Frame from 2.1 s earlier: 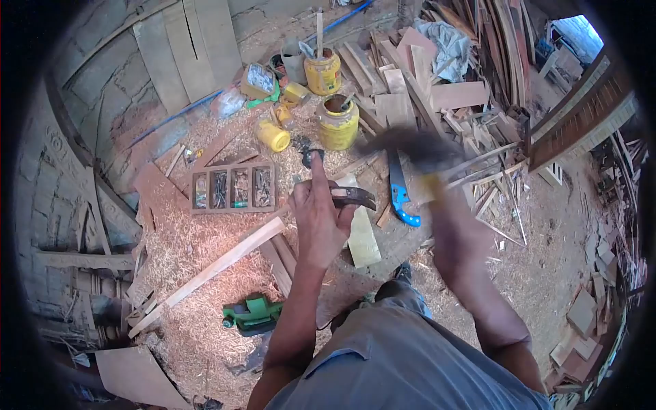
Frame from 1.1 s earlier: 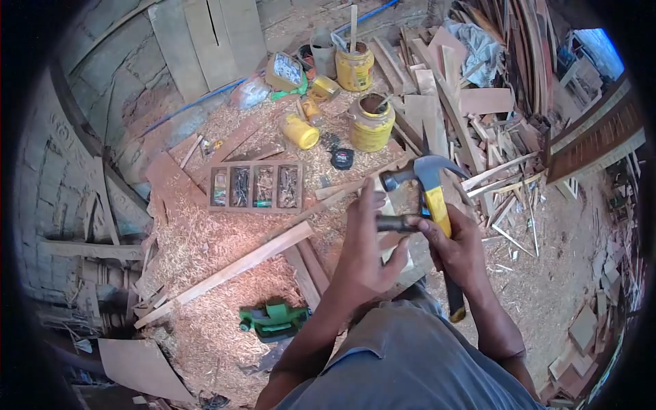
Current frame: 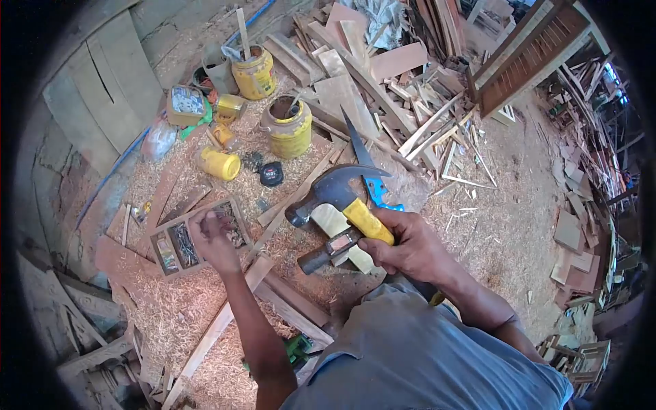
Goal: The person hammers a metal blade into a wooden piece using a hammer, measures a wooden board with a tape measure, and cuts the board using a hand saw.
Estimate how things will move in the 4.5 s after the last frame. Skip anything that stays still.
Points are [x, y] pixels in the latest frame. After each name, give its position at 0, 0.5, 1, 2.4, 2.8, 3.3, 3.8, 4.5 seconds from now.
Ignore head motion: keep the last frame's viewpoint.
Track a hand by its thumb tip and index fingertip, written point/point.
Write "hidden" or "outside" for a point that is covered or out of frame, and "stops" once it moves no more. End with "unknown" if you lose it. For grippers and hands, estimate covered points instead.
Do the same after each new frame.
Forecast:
claw hammer with yellow and black handle: [367, 222] [370, 229] [375, 233] [442, 231] [442, 237] [455, 246] [534, 225] [451, 249]
claw hammer with pale wooden handle: [339, 246] [353, 257] [359, 254] [369, 256] [367, 262] [362, 261] [364, 264] [369, 265]
left hand: [213, 215]/[210, 209] [343, 252]/[331, 233] [351, 250]/[349, 242] [355, 257]/[353, 251] [369, 260]/[348, 239] [371, 267]/[317, 226] [377, 271]/[320, 228] [378, 272]/[327, 234]
right hand: [361, 246]/[358, 238] [369, 252]/[365, 243] [379, 258]/[372, 243] [451, 257]/[442, 217] [450, 256]/[441, 217] [463, 256]/[464, 216] [509, 252]/[535, 199] [460, 265]/[465, 227]

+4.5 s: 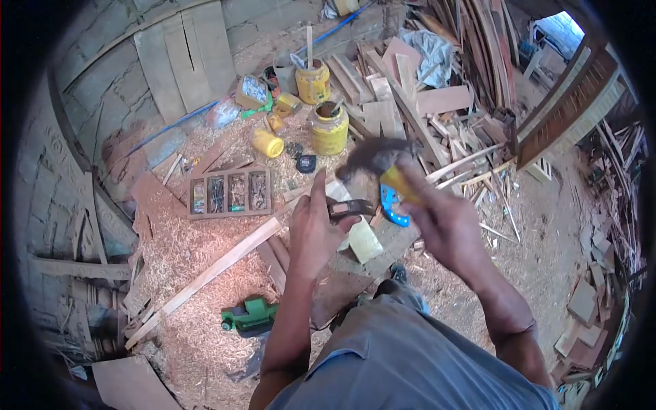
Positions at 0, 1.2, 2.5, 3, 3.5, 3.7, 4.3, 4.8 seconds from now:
claw hammer with yellow and black handle: [398, 184] [413, 234] [388, 184] [396, 211] [424, 187] [396, 184] [402, 160] [445, 144]
left hand: [353, 222]/[318, 172] [350, 211]/[318, 163] [351, 221]/[320, 169] [348, 213]/[318, 166] [353, 217]/[321, 170] [354, 218]/[323, 171] [359, 222]/[328, 171] [360, 220]/[337, 180]
right hand: [411, 209]/[405, 162] [401, 237]/[400, 220] [409, 199]/[399, 157] [402, 231]/[407, 207] [418, 206]/[422, 167] [413, 207]/[401, 163] [416, 179]/[399, 133] [441, 169]/[444, 120]

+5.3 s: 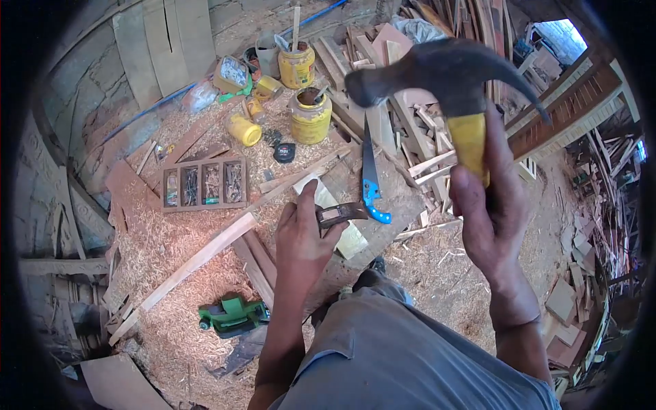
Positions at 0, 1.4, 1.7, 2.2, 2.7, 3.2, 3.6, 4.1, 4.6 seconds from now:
claw hammer with yellow and black handle: [468, 143] [397, 179] [377, 201] [444, 143] [350, 200] [359, 189] [360, 201] stops
claw hammer with pale wooden handle: [335, 214] [340, 210] [325, 211] [333, 210] [316, 215] [278, 262] [273, 270] [299, 252] [306, 252]
left hand: [341, 226]/[312, 182] [346, 222]/[316, 174] [340, 220]/[310, 170] [337, 220]/[302, 169] [318, 219]/[290, 176] [227, 255]/[227, 263] [215, 285]/[222, 293] [258, 275]/[248, 274] [267, 283]/[253, 289]
right hand: [446, 181]/[466, 112] [417, 204]/[410, 151] [411, 221]/[390, 184] [418, 185]/[430, 122] [374, 224]/[351, 184] [357, 196]/[360, 180] [325, 248]/[323, 225] [341, 233]/[336, 212] [306, 182]/[305, 169]

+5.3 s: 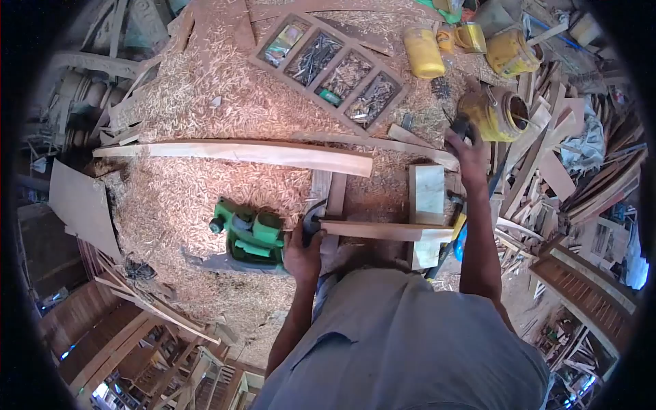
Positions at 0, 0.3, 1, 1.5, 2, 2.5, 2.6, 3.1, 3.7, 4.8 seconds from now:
claw hammer with pale wooden handle: [377, 232] [370, 233] [387, 238] [384, 221] [387, 223] [383, 223] [383, 223] [387, 225] [399, 238] [377, 229]
black tape measure with green tape: [461, 129] [413, 248] [413, 267] [455, 245] [456, 240] [455, 241] [456, 242] [456, 243] [453, 239] [451, 240]
left hand: [323, 234]/[299, 220] [334, 250]/[324, 236] [347, 258]/[344, 250] [323, 224]/[318, 226] [322, 224]/[318, 228] [318, 228]/[315, 229] [320, 228]/[316, 228] [320, 228]/[318, 230] [354, 247]/[344, 237] [425, 226]/[410, 208]
right hand: [450, 132]/[457, 123] [414, 248]/[408, 230] [401, 273]/[413, 262] [446, 243]/[457, 237] [446, 233]/[453, 230] stops

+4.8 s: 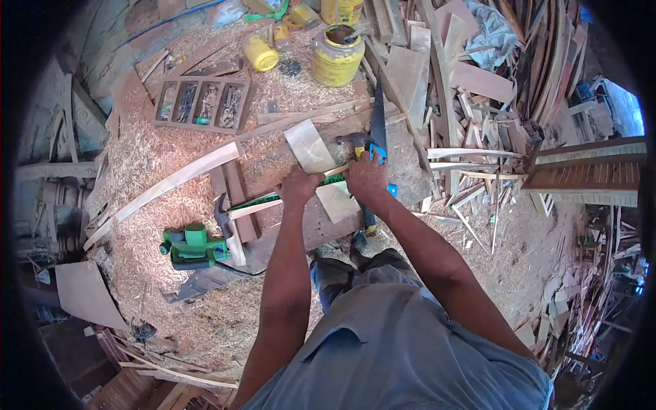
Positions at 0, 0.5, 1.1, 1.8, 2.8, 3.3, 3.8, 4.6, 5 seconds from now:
claw hammer with pale wooden handle: [279, 200] [283, 195] [285, 186] [289, 174] [264, 186] stops
black tape measure with green tape: [355, 175] [326, 242] [304, 218] [297, 222] stops
hand saw with blue handle: [378, 135] [378, 135] [378, 135] [378, 146] [332, 200] [325, 201] [326, 204] [338, 211] [306, 162]
left hand: [320, 176]/[303, 169] [323, 177]/[299, 171] [323, 168]/[287, 160] [330, 155]/[295, 143] [300, 162]/[276, 161] [299, 164]/[283, 169] [285, 161]/[281, 168] stops
right hand: [347, 174]/[357, 169] [310, 247]/[321, 239] [290, 224]/[293, 208] [380, 185]/[393, 161] [345, 232]/[349, 216] [340, 231]/[343, 217] [344, 236]/[347, 223] [353, 243]/[357, 230] [324, 192]/[328, 183]

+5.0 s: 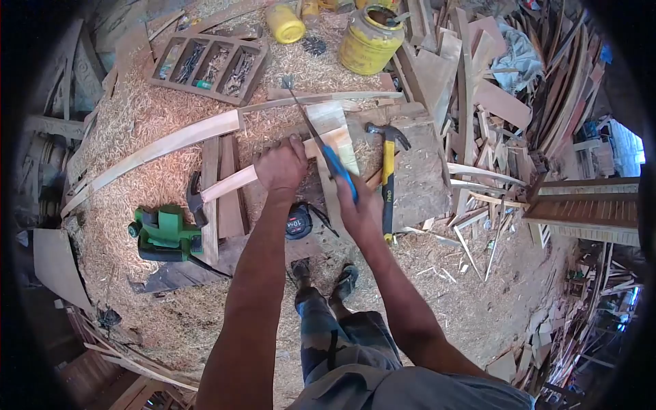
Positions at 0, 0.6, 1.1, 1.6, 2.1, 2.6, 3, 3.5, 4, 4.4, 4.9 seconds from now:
hand saw with blue handle: [323, 147] [362, 213] [366, 227] [368, 234] [362, 223] [353, 205] [368, 236] [358, 211] [343, 188] [364, 225] [333, 170]
right hand: [341, 187]/[345, 177] [381, 250]/[380, 244] [383, 265]/[383, 252] [381, 262]/[383, 250] [377, 257]/[379, 247] [369, 240]/[370, 234] [381, 262]/[382, 252] [374, 245]/[374, 243] [359, 226]/[363, 216] [378, 257]/[378, 250] [346, 209]/[351, 197]

